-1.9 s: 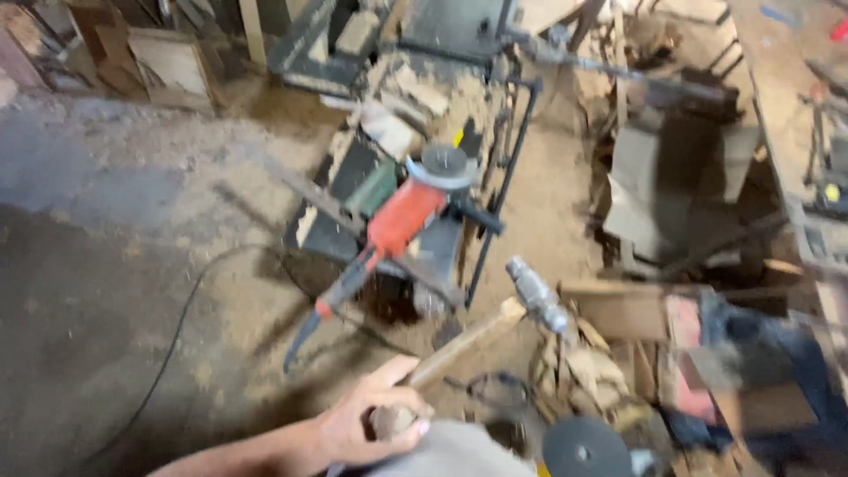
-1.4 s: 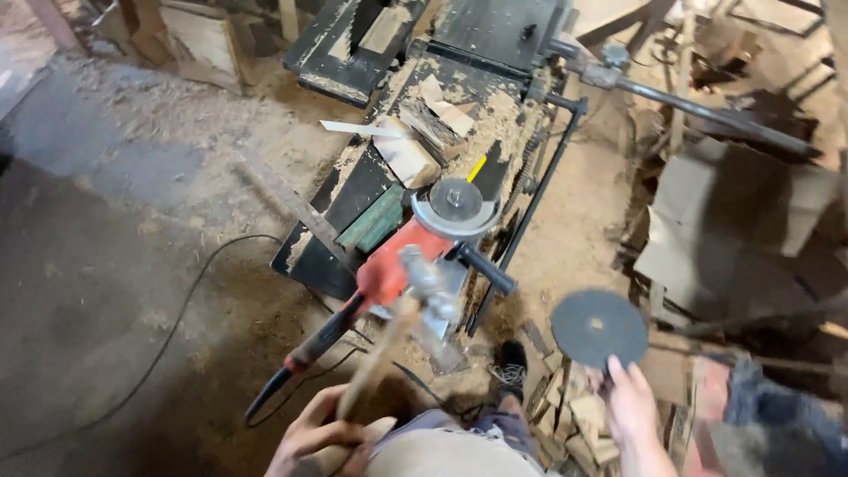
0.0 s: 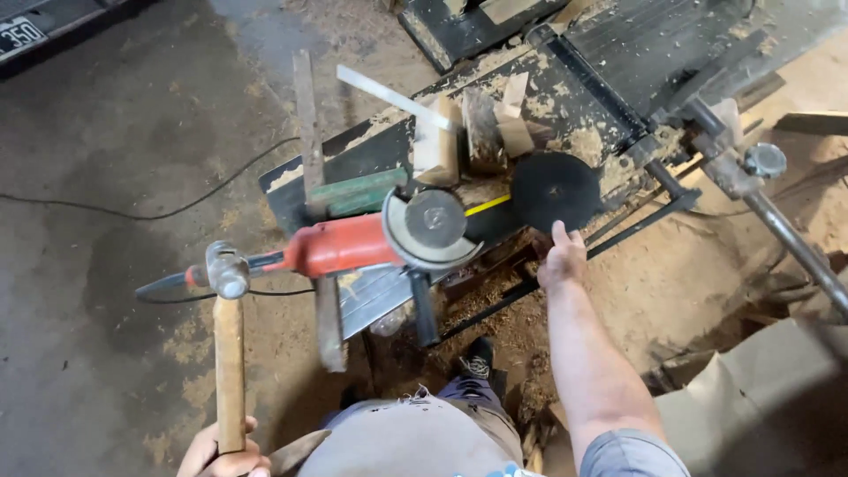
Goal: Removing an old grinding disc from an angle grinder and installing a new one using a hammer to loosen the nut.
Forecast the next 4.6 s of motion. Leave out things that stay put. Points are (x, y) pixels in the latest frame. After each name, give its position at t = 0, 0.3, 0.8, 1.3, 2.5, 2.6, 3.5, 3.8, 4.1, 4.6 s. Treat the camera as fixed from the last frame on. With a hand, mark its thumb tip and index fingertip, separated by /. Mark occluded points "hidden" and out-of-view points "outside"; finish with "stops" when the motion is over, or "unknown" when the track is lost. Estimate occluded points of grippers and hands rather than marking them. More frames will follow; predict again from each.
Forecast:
ball-peen hammer with wooden handle: (229, 331) (243, 324) (261, 315) (275, 277) (232, 270) (208, 288) (194, 307) (258, 344) (288, 320) (297, 300)
steel chisel: hidden hidden hidden hidden (359, 328) (368, 314) (423, 217) (407, 229) (404, 223) (411, 230)
large black grinding disc: (555, 191) (560, 158) (566, 202) (547, 184) stops
right hand: (562, 223)/(562, 222) (569, 180)/(566, 180) (569, 222)/(574, 225) (544, 224)/(527, 250) (359, 331)/(334, 317) (360, 313)/(340, 303) (397, 215)/(398, 204) (401, 230)/(398, 220) (392, 223)/(393, 219) (394, 224)/(374, 216)

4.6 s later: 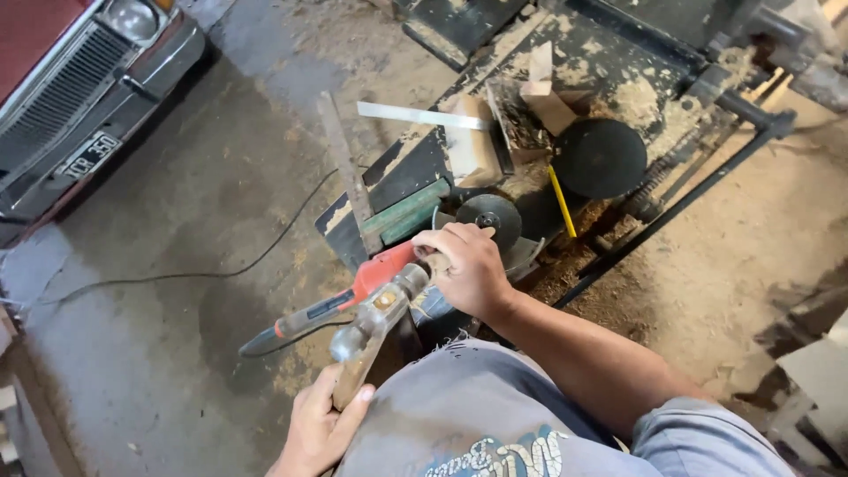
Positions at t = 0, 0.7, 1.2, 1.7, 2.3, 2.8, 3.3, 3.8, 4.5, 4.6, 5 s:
ball-peen hammer with wooden handle: (368, 338) (338, 366) (349, 358) (339, 362) (316, 333) (322, 260) (342, 262) (346, 289) (395, 332) (397, 340) (415, 332)
steel chisel: (457, 252) (451, 258) (448, 278) (432, 239) (421, 178) (424, 142) (497, 148) (487, 200) (489, 233) (492, 232) (496, 238)
left hand: (367, 393)/(352, 382) (356, 396)/(343, 389) (356, 407)/(347, 402) (359, 406)/(348, 398) (347, 383)/(334, 397) (337, 321)/(340, 327) (356, 324)/(356, 321) (366, 355)/(365, 346) (393, 374)/(382, 355) (392, 382)/(378, 357) (401, 374)/(394, 355)
right hand: (439, 249)/(418, 247) (416, 276)/(414, 258) (412, 312)/(412, 296) (402, 250)/(398, 246) (391, 180)/(395, 174) (398, 156)/(412, 162) (467, 151)/(473, 160) (454, 210)/(456, 207) (461, 250)/(454, 244) (465, 244)/(458, 244) (472, 242)/(471, 250)

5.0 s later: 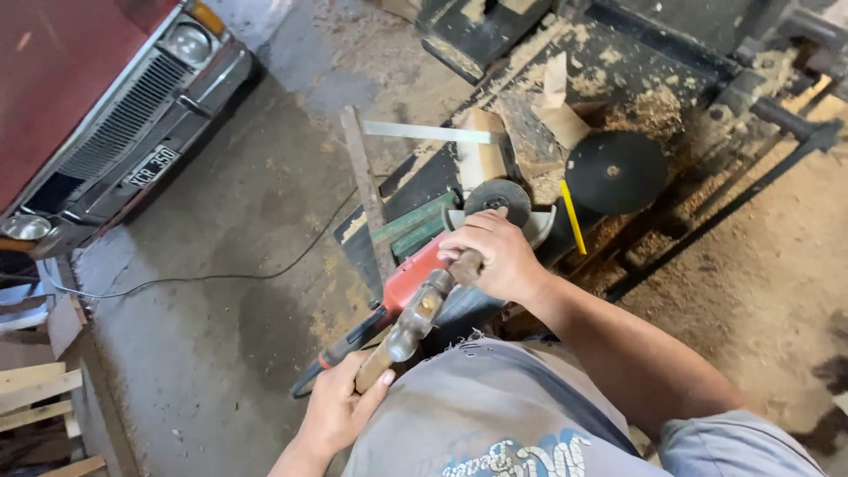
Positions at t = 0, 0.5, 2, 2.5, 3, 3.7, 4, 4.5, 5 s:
ball-peen hammer with wooden handle: (401, 338) (375, 360) (312, 366) (302, 323) (321, 295) (289, 278) (293, 293) (301, 304) (321, 295)
steel chisel: (477, 249) (491, 240) (413, 212) (417, 185) (417, 191) (440, 202) (422, 223) (429, 205) (428, 203)
left hand: (383, 378)/(380, 359) (368, 391)/(351, 389) (336, 385)/(330, 386) (336, 354)/(332, 363) (343, 336)/(344, 335) (326, 305)/(325, 304) (322, 341)/(319, 350) (335, 356)/(330, 363) (351, 332)/(349, 321)
right hand: (455, 252)/(450, 260) (478, 254)/(449, 256) (390, 214)/(380, 203) (379, 179)/(398, 185) (404, 200)/(407, 194) (406, 198)/(402, 194) (399, 237)/(389, 235) (418, 212)/(400, 203) (414, 207)/(402, 198)

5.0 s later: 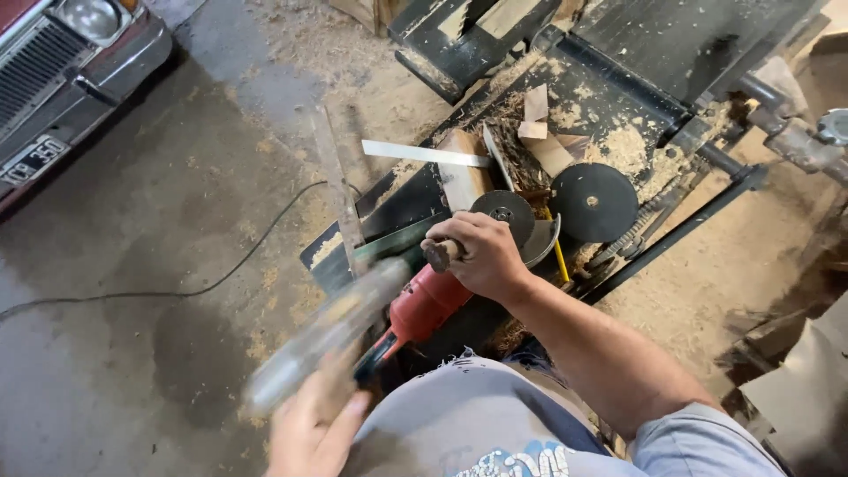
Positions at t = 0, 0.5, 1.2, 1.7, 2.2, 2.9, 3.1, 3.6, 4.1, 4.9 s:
ball-peen hammer with wooden handle: (329, 347) (291, 365) (326, 393) (408, 362) (371, 368) (328, 430) (317, 423) (329, 400) (313, 373) (256, 217)
steel chisel: (457, 245) (473, 255) (487, 253) (498, 259) (509, 261) (454, 265) (444, 245) (459, 158) (443, 163) (429, 184)
left hand: (371, 390)/(360, 374) (345, 395)/(342, 402) (372, 430)/(356, 434) (402, 404)/(386, 387) (398, 411)/(385, 392) (364, 456)/(337, 436) (359, 450)/(345, 471) (362, 434)/(351, 441) (353, 406)/(346, 413) (307, 311)/(304, 313)
right hand: (439, 248)/(430, 241) (454, 277)/(435, 271) (456, 260)/(450, 258) (484, 264)/(463, 260) (480, 271)/(474, 272) (420, 283)/(419, 285) (413, 258)/(408, 250) (415, 159)/(428, 170) (407, 174)/(425, 177) (404, 202)/(425, 207)

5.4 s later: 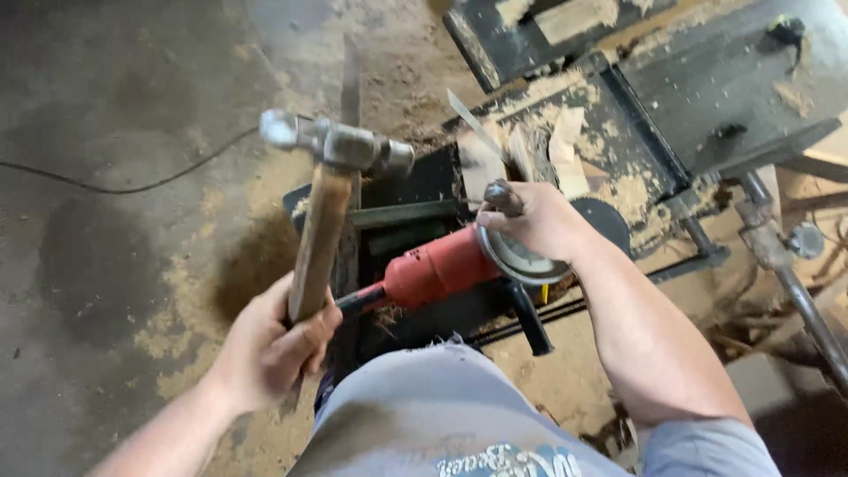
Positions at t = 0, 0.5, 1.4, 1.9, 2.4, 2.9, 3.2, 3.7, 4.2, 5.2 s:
ball-peen hammer with wooden handle: (326, 212) (329, 283) (338, 344) (350, 351) (401, 427) (335, 404) (302, 387) (291, 363) (305, 271) (373, 236)
steel chisel: (506, 208) (529, 178) (534, 258) (550, 279) (555, 283) (553, 396) (449, 348) (412, 330) (431, 327) (425, 319)
left hand: (336, 313)/(323, 324) (342, 369)/(331, 383) (343, 403)/(328, 394) (359, 418)/(345, 395) (389, 439)/(371, 422) (361, 446)/(344, 392) (315, 441)/(300, 443) (286, 429)/(272, 404) (280, 330)/(264, 295) (350, 266)/(342, 236)
right hand: (477, 215)/(483, 221) (490, 191)/(497, 192) (505, 254)/(509, 244) (539, 275)/(527, 271) (538, 281)/(545, 278) (525, 411)/(520, 396) (423, 368)/(424, 369) (420, 345)/(400, 342) (428, 339)/(428, 334) (519, 228)/(537, 219)

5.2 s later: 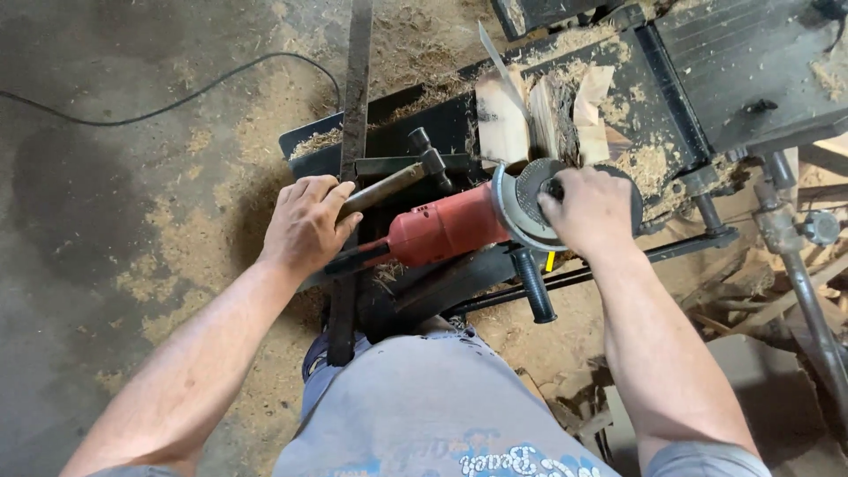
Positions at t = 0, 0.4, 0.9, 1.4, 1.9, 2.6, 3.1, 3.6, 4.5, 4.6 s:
grinder lock nut: (553, 189) (551, 200) (560, 190) (555, 190) (553, 197) (558, 185) (555, 202) (470, 300) (488, 291) (488, 291)
left hand: (357, 219)/(350, 186) (379, 236)/(375, 201) (394, 268)/(395, 236) (395, 303)/(398, 272) (398, 307)/(399, 278) (402, 307)/(404, 281) (398, 307)/(400, 281) (388, 311)/(392, 286) (409, 323)/(415, 302) (415, 325)/(421, 304)
right hand: (542, 195)/(561, 186) (547, 202)/(545, 184) (549, 191)/(535, 186) (543, 198)/(559, 181) (555, 202)/(532, 195) (543, 189)/(546, 166) (559, 202)/(547, 188) (469, 312)/(466, 283) (594, 235)/(612, 215) (575, 222)/(607, 177)

